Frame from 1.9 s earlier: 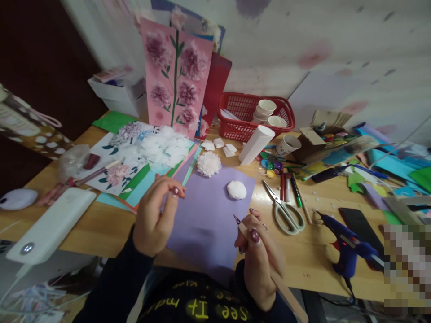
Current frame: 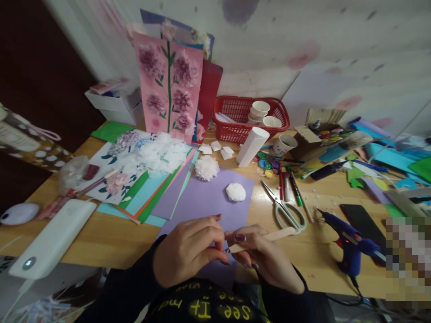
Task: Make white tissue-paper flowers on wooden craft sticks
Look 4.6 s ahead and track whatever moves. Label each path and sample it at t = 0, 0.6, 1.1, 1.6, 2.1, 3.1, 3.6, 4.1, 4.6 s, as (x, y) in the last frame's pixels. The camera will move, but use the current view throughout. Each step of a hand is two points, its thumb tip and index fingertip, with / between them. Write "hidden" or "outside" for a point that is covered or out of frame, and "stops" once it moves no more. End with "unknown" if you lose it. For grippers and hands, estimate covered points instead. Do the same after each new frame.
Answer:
wooden craft stick: (263, 240) (297, 243) (291, 282) (276, 282) (296, 269) (287, 281) (332, 288) (297, 285) (296, 253)
left hand: (233, 256)/(225, 255) (222, 228)/(211, 226) (236, 229)/(244, 236) (229, 219)/(241, 233) (225, 214)/(237, 223) (246, 229)/(261, 223) (258, 234)/(260, 213) (253, 233)/(249, 235) unknown
right hand: (238, 237)/(238, 253) (268, 222)/(268, 257) (259, 242)/(252, 264) (259, 245)/(246, 255) (293, 245)/(271, 203) (260, 236)/(276, 261) (274, 226)/(289, 245) (268, 241)/(275, 247) (304, 220)/(263, 247)

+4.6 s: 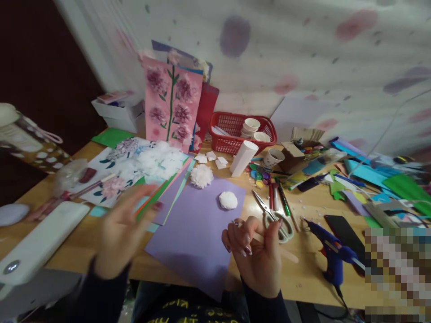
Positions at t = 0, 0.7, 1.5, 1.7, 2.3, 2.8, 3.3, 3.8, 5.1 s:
wooden craft stick: (272, 247) (231, 232) (180, 225) (181, 228) (163, 208) stops
blue hot glue gun: (333, 248) (333, 248) (342, 245) (346, 236) (314, 200) (246, 189) stops
right hand: (282, 221)/(248, 246) (249, 267)/(243, 251) (329, 243)/(329, 255) (335, 236)/(337, 248) (292, 199)/(292, 211) (240, 185)/(247, 205) (235, 186)/(244, 200) (236, 186)/(246, 198) (237, 187)/(251, 204)

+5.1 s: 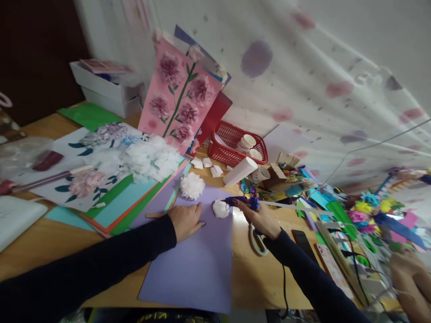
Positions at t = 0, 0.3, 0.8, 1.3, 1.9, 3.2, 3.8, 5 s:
right hand: (236, 201)/(246, 219) (235, 200)/(241, 218) (231, 204)/(232, 214) (237, 205)/(236, 213) (240, 203)/(245, 219) (243, 207)/(245, 219) (238, 207)/(243, 219) (233, 205)/(240, 218)

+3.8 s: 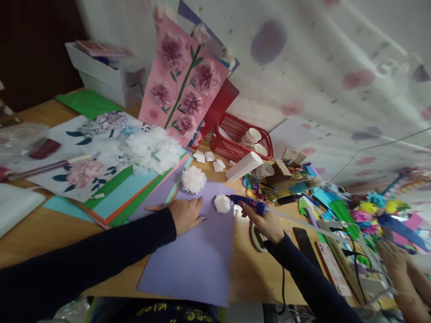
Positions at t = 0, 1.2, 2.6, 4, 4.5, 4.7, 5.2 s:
blue hot glue gun: (249, 204) (245, 201) (241, 200) (251, 200) (245, 201) (244, 199) (249, 201)
left hand: (203, 217)/(202, 199) (203, 216)/(202, 198) (204, 216)/(202, 198) (202, 216)/(201, 200) (201, 211)/(201, 199) (203, 207)/(201, 199) (204, 206)/(202, 199)
right hand: (240, 203)/(245, 215) (236, 201)/(242, 214) (232, 201)/(233, 209) (242, 200)/(245, 212) (235, 200)/(244, 213) (234, 200)/(243, 211) (240, 200)/(249, 213)

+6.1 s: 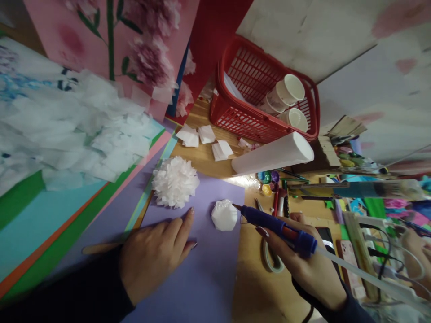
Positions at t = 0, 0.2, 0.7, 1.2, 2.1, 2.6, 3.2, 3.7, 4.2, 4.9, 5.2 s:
blue hot glue gun: (279, 229) (278, 230) (273, 234) (264, 235) (274, 231) (268, 228) (267, 230) (265, 233) (284, 237) (278, 224) (276, 221)
right hand: (262, 226)/(269, 246) (262, 228)/(271, 249) (254, 234)/(270, 257) (245, 236)/(264, 262) (253, 230)/(272, 253) (250, 232)/(264, 253) (244, 231)/(260, 253) (249, 234)/(265, 256) (259, 231)/(269, 252) (261, 223)/(275, 243) (261, 221)/(271, 241)

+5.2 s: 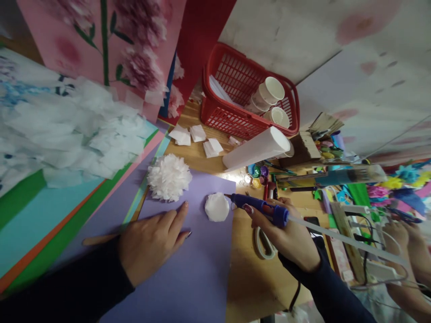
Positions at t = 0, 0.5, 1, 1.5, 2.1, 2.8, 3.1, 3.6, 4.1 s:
wooden craft stick: (102, 240) (102, 240) (102, 240) (102, 240) (102, 240) (102, 240) (102, 240) (152, 270) (214, 309)
blue hot glue gun: (262, 207) (263, 209) (253, 215) (245, 211) (248, 203) (261, 202) (290, 216) (312, 246) outside
left hand: (186, 224)/(186, 204) (186, 223)/(185, 205) (185, 226)/(186, 205) (186, 226)/(189, 203) (187, 226)/(190, 203) (185, 226)/(187, 203) (184, 227)/(186, 204) (183, 234)/(182, 214) (204, 255)/(236, 254)
right hand: (248, 207)/(259, 225) (247, 210)/(258, 229) (234, 217)/(251, 239) (222, 219)/(241, 239) (220, 215)/(240, 235) (239, 207)/(251, 232) (294, 224)/(272, 235) (311, 241)/(300, 245) outside/(283, 303)

